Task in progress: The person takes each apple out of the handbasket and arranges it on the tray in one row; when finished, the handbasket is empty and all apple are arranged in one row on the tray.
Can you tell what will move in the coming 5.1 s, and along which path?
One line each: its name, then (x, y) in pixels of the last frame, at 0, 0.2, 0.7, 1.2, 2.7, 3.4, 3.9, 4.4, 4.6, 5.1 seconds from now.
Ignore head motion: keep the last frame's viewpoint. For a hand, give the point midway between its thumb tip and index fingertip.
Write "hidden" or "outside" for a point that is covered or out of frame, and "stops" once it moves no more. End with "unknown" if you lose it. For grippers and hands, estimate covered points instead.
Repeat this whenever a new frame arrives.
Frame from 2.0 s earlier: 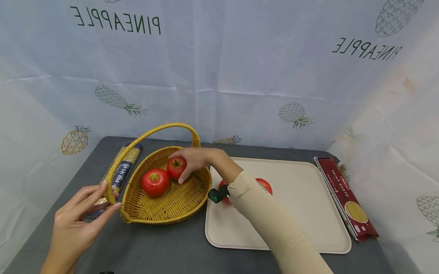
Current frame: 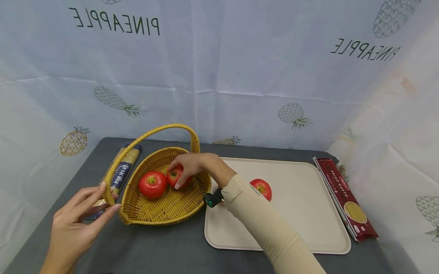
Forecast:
red apple: (178, 178) (181, 180) (186, 183) (188, 185) (187, 188) (185, 189) (184, 185) (187, 181) (189, 180) (203, 172)
right hand: (169, 181) (170, 184) (174, 187) (178, 188) (178, 192) (176, 193) (175, 190) (178, 186) (181, 184) (196, 176)

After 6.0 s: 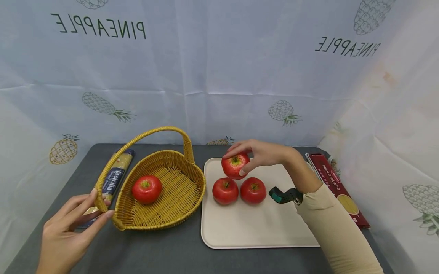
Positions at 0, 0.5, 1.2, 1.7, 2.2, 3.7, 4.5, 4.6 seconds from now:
red apple: (236, 165) (257, 163) (277, 170) (282, 181) (282, 189) stops
right hand: (231, 168) (253, 166) (275, 173) (281, 183) (281, 190) stops

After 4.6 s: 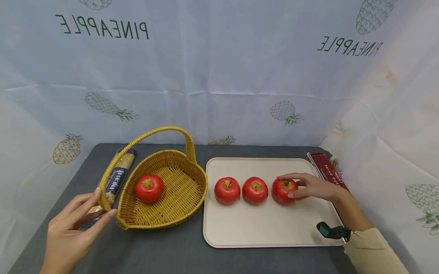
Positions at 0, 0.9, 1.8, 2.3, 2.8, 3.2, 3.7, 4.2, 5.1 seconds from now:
right hand: (285, 189) (283, 174) (248, 169) (216, 178) (194, 182) (180, 183) (167, 183) (157, 186) (150, 181)

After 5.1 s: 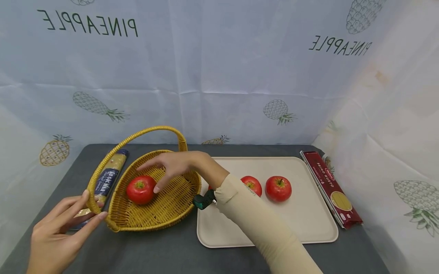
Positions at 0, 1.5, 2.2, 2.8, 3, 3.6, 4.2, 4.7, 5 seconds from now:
red apple: (141, 190) (141, 190) (140, 191) (143, 195) (144, 195) (154, 198) (156, 202) stops
right hand: (142, 182) (131, 193) (131, 198) (130, 203) (131, 204) (140, 205) (145, 207) stops

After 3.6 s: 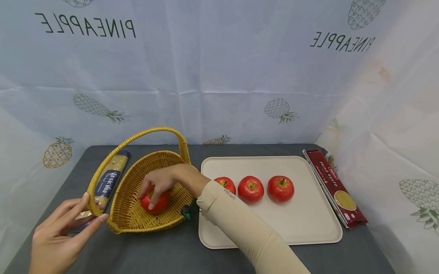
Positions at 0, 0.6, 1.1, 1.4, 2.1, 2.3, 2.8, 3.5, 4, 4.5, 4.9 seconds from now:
red apple: (154, 199) (156, 203) (157, 203) (157, 203) (157, 203) (156, 204) (161, 194) (179, 180) (203, 176) (231, 171) (248, 167)
right hand: (141, 207) (146, 208) (146, 209) (146, 210) (147, 211) (146, 211) (150, 201) (171, 187) (197, 182) (226, 176) (243, 173)

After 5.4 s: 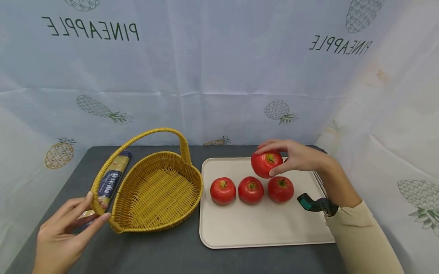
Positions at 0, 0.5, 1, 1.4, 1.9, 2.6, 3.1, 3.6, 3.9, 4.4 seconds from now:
red apple: (267, 162) (288, 165) (301, 170) (306, 175) (309, 179) (308, 186) stops
right hand: (263, 166) (285, 168) (300, 173) (305, 176) (309, 180) (307, 186) stops

